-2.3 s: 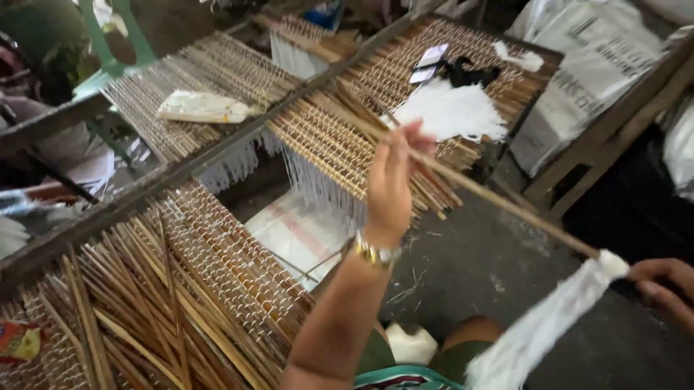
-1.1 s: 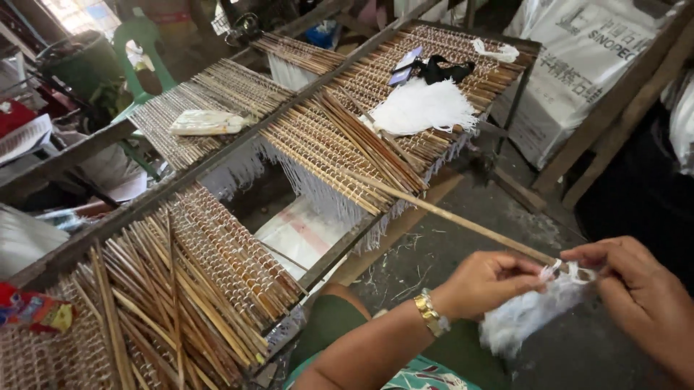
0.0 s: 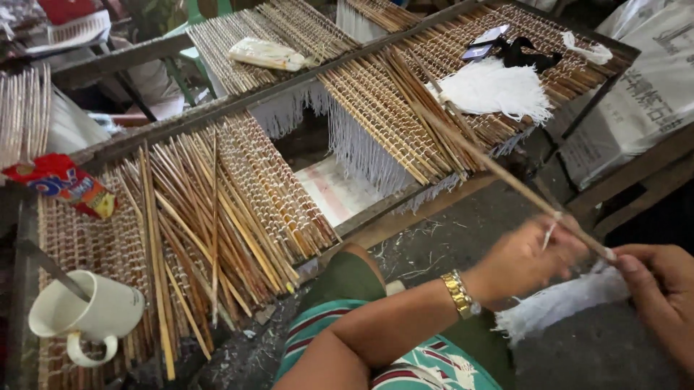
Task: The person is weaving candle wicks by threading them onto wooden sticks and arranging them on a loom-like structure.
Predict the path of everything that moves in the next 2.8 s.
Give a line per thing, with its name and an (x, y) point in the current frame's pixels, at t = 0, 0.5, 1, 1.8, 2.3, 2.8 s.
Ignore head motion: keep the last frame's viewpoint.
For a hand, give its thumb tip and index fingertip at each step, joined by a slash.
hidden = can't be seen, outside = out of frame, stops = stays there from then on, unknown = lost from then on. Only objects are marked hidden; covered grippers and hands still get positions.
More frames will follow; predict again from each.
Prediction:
wooden stick: (537, 203) (532, 225) (543, 228) (550, 233) (554, 233) (552, 240)
bundle of white wicks: (564, 301) (546, 291) (549, 284) (557, 296) (549, 282) (543, 294)
left hand: (580, 249)/(577, 236) (571, 264)/(572, 253) (562, 263)/(565, 260) (541, 243)/(533, 232) (550, 247)/(551, 255) (534, 237)/(542, 242)
right hand: (628, 258)/(613, 254) (590, 256)/(576, 246) (594, 253)/(578, 242) (599, 272)/(560, 229) (573, 253)/(577, 252) (567, 254)/(581, 262)

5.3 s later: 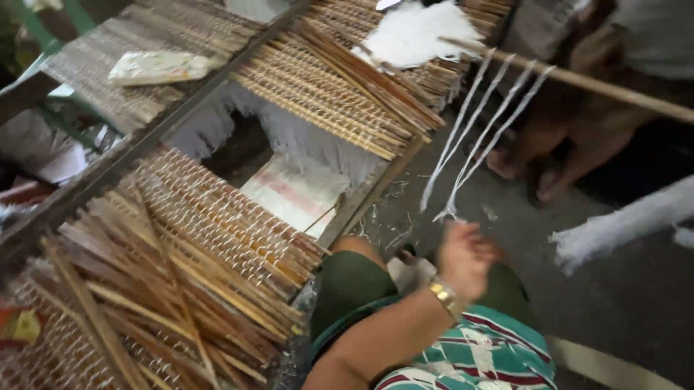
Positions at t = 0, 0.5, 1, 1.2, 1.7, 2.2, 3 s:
wooden stick: hidden (587, 169) (574, 177) (577, 171) (578, 173) (561, 175) (560, 184)
bundle of white wicks: hidden (594, 246) (604, 242) (592, 247) (606, 244) (595, 261) (599, 266)
left hand: (466, 222)/(474, 229) (591, 167)/(592, 156) (617, 213)/(610, 202) (609, 210)/(610, 214) (586, 188)/(584, 195) (616, 216)/(617, 198) (586, 206)/(591, 203)

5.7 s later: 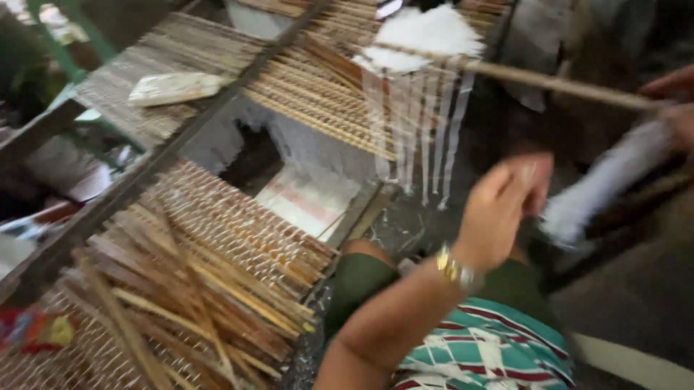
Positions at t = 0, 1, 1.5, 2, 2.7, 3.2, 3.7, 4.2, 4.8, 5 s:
wooden stick: (542, 81) (468, 115) (464, 107) (462, 118) (456, 113) (452, 99) (490, 86) (531, 73) (428, 103) (412, 96)
bundle of white wicks: (602, 182) (545, 212) (554, 223) (543, 221) (559, 216) (542, 204) (580, 187) (621, 168) (551, 222) (564, 218)
left hand: (530, 173)/(544, 166) (547, 147)/(557, 146) (584, 183)/(572, 164) (562, 172)/(556, 170) (479, 136)/(493, 142) (404, 104)/(421, 115) (419, 160)/(433, 190) (549, 165)/(563, 157) (521, 150)/(534, 149) (576, 173)/(577, 168)
right hand: (667, 111)/(646, 96) (624, 157)/(600, 136) (626, 140)/(605, 151) (587, 157)/(603, 160) (619, 159)/(603, 143) (603, 145)/(605, 144) unknown

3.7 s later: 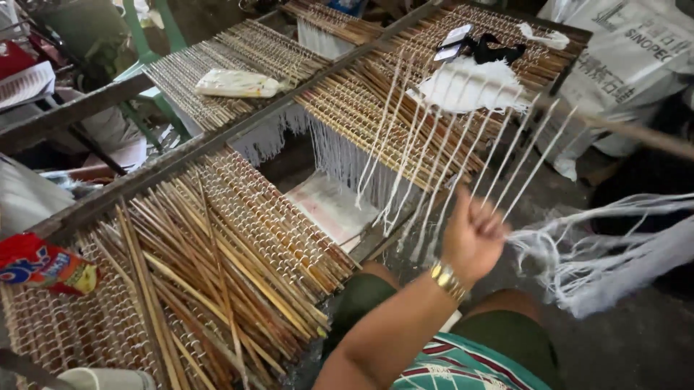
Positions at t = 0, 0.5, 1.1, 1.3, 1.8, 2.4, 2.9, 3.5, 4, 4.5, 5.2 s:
wooden stick: (542, 137) (585, 132) (490, 136) (476, 127) (470, 141) (475, 136) (478, 142) (488, 139) (502, 126) (490, 125) (466, 121)
bundle of white wicks: (616, 249) (662, 239) (588, 271) (602, 270) (593, 277) (603, 279) (617, 274) (589, 274) (605, 251) (603, 254) (599, 260)
left hand: (463, 189)/(472, 220) (597, 217)/(610, 213) (577, 195)/(588, 198) (628, 227)/(626, 225) (628, 238)/(628, 231) (627, 235)/(636, 233) (564, 193)/(568, 197) (539, 177)/(544, 203) (485, 169)/(500, 194) (514, 251)/(522, 261) (630, 219)/(623, 219)

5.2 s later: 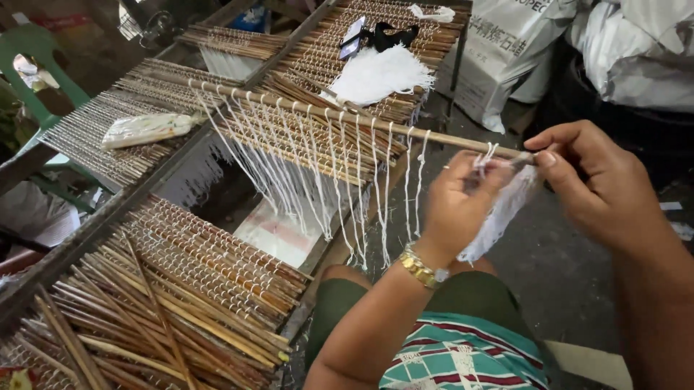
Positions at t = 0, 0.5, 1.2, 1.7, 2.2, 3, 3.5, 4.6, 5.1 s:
wooden stick: (352, 118) (318, 123) (324, 138) (320, 131) (215, 127) (268, 116) (274, 130) (260, 126) (277, 46)
bundle of white wicks: (501, 211) (493, 239) (488, 229) (484, 216) (599, 220) (482, 300) stops
left hand: (506, 170)/(504, 171) (518, 184)/(521, 175) (480, 175)/(485, 172) (449, 158)/(463, 154) (328, 130)/(346, 127) (437, 142)/(446, 133) (436, 155)/(449, 155) (378, 154)/(392, 163) (389, 254)/(399, 266)
right hand: (545, 156)/(533, 148) (543, 153)/(521, 148) (539, 166)/(520, 151) (526, 181)/(517, 169) (609, 227)/(608, 210) (477, 140)/(461, 130) (472, 147)/(488, 145) (473, 156)/(446, 138) (428, 44)/(420, 34)

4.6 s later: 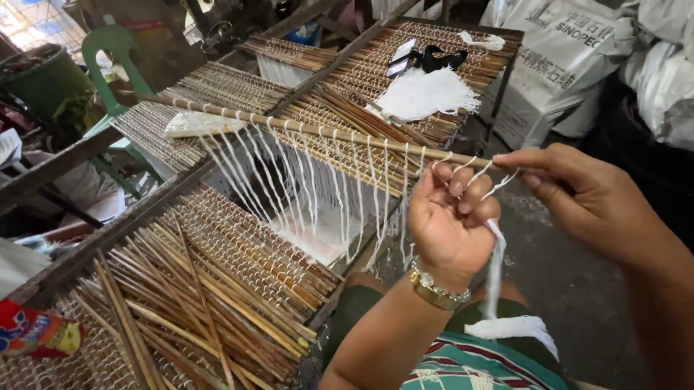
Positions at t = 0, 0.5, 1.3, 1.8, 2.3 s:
wooden stick: (320, 131) (317, 73) (304, 145) (294, 172) (309, 157)
left hand: (431, 169)/(444, 180) (418, 272)/(428, 285) (446, 319)/(446, 323) (443, 318)/(446, 323) (434, 324)/(436, 321)
right hand: (528, 181)/(501, 161) (492, 70)/(485, 59) (418, 153)/(415, 150) (397, 198)/(393, 198) (389, 195)/(393, 194)

